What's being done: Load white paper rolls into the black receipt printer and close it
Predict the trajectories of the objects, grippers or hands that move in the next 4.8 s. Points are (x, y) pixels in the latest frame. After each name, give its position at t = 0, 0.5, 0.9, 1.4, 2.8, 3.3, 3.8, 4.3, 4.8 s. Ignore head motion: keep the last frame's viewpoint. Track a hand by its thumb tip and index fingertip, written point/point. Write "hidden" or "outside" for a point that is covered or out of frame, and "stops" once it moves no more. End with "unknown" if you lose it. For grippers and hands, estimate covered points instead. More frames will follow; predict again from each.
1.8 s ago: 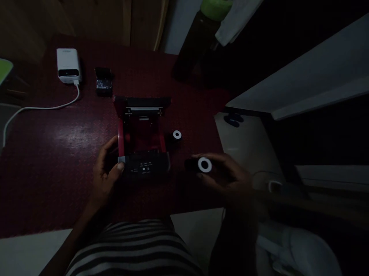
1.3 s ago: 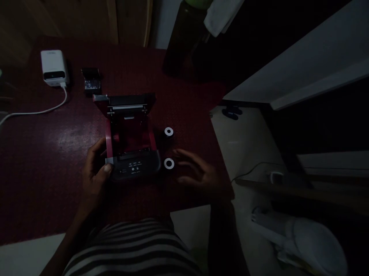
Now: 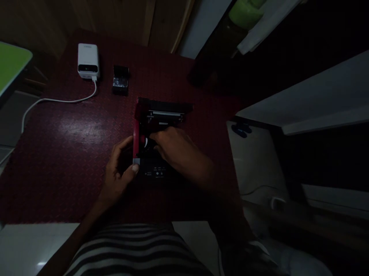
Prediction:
paper roll with white end: (149, 143) hidden hidden hidden hidden hidden (160, 145) (193, 139) (192, 139)
left hand: (138, 162)/(134, 137) (138, 163)/(134, 138) (132, 121)/(128, 100) (144, 145)/(136, 124) (140, 157)/(134, 133) (136, 160)/(134, 135) (135, 160)/(133, 136) (137, 158)/(134, 135) (138, 159)/(135, 135)

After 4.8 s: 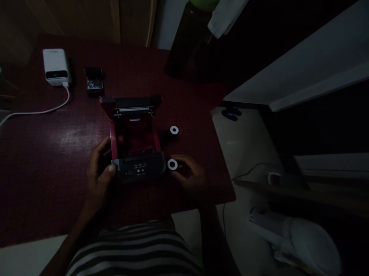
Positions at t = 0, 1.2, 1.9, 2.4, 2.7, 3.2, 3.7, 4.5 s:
paper roll with white end: (172, 164) hidden hidden hidden hidden hidden hidden (131, 139)
left hand: (115, 161)/(111, 137) (114, 163)/(111, 139) (105, 125)/(110, 126) (121, 148)/(112, 128) (117, 153)/(111, 134) (118, 161)/(113, 137) (118, 161)/(112, 136) (122, 172)/(109, 141)
right hand: (172, 171)/(171, 161) (138, 142)/(129, 146) (151, 161)/(143, 162) (148, 164)/(139, 161) (154, 165)/(145, 153) (170, 166)/(166, 157) (170, 162)/(165, 154) (133, 142)/(128, 140)

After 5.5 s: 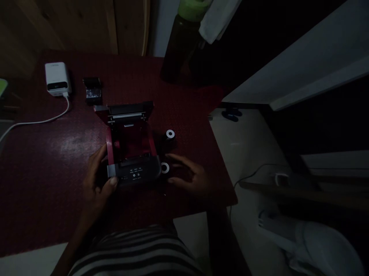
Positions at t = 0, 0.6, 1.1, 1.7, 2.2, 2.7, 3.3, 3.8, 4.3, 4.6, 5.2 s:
paper roll with white end: (170, 135) (179, 126) (126, 146) (126, 144) hidden hidden hidden hidden hidden hidden hidden
left hand: (117, 174)/(105, 145) (115, 173)/(105, 145) (115, 175)/(104, 147) (116, 174)/(104, 145) (116, 175)/(104, 146) (99, 160)/(95, 133) (113, 150)/(106, 134) (117, 152)/(108, 133) (112, 163)/(107, 144) (113, 161)/(109, 143) (110, 164)/(107, 143)
right hand: (169, 174)/(167, 156) (174, 134)/(173, 125) (138, 147)/(131, 149) (135, 143)/(128, 151) (135, 145)/(126, 149) (132, 163)/(125, 170) (138, 173)/(126, 168) (136, 168)/(129, 156) (156, 167)/(154, 155) (155, 166)/(158, 149) (154, 158)/(153, 146)

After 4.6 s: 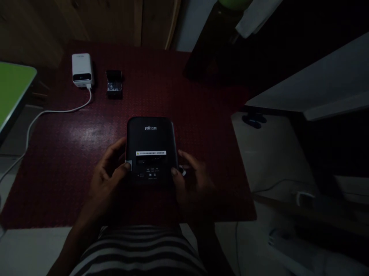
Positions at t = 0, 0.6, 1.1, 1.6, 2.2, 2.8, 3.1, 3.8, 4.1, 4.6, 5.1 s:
paper roll with white end: (182, 172) (182, 172) (182, 172) (182, 172) (182, 172) (165, 148) (143, 142) hidden hidden hidden hidden
paper roll with white end: hidden hidden hidden (209, 119) (191, 131) stops
left hand: (132, 158)/(128, 138) (129, 160)/(127, 138) (139, 175)/(125, 141) (139, 174)/(125, 140) (138, 173)/(126, 141) (139, 175)/(125, 141) (138, 176)/(124, 141) (139, 176)/(125, 142) (126, 163)/(120, 134) (128, 128)/(129, 128) (134, 150)/(129, 131)
right hand: (174, 168)/(179, 152) (175, 161)/(175, 148) (148, 144)/(140, 145) (197, 128)/(203, 119) (190, 163)/(190, 153) (173, 157)/(162, 145) (149, 142)/(145, 145) (151, 141)/(143, 145) (153, 158)/(136, 157) (159, 171)/(149, 167) (160, 172)/(149, 162)

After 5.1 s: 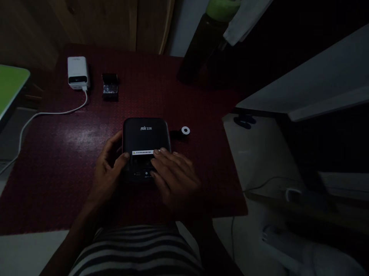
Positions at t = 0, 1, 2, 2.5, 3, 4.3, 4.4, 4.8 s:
paper roll with white end: hidden (149, 138) (142, 142) (197, 159) (183, 161) stops
left hand: (131, 149)/(125, 131) (129, 160)/(124, 137) (132, 169)/(122, 139) (131, 169)/(121, 139) (131, 169)/(122, 138) (132, 168)/(122, 139) (132, 169)/(122, 140) (118, 131)/(115, 109)
right hand: (156, 170)/(145, 161) (171, 169)/(171, 157) (145, 146)/(139, 143) (192, 163)/(195, 152) (191, 149)/(194, 138) (146, 141)/(140, 145) unknown

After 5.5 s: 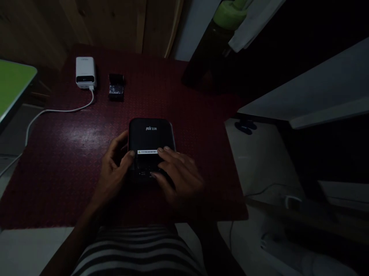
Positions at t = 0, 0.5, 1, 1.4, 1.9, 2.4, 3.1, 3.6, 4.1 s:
paper roll with white end: (186, 163) (186, 163) (186, 163) (186, 163) (186, 163) (186, 163) (186, 163) (206, 162) (145, 144)
paper roll with white end: hidden hidden hidden hidden hidden (175, 136) (187, 132) stops
left hand: (135, 148)/(131, 132) (134, 160)/(129, 138) (133, 161)/(128, 138) (133, 161)/(129, 138) (138, 172)/(127, 140) stops
right hand: (155, 168)/(152, 169) (173, 170)/(170, 164) (183, 167)/(180, 163) (180, 162)/(174, 157) (148, 144)/(142, 145) (176, 142)/(172, 131) (193, 157)/(194, 145) (195, 169)/(196, 155) (155, 148)/(143, 142)

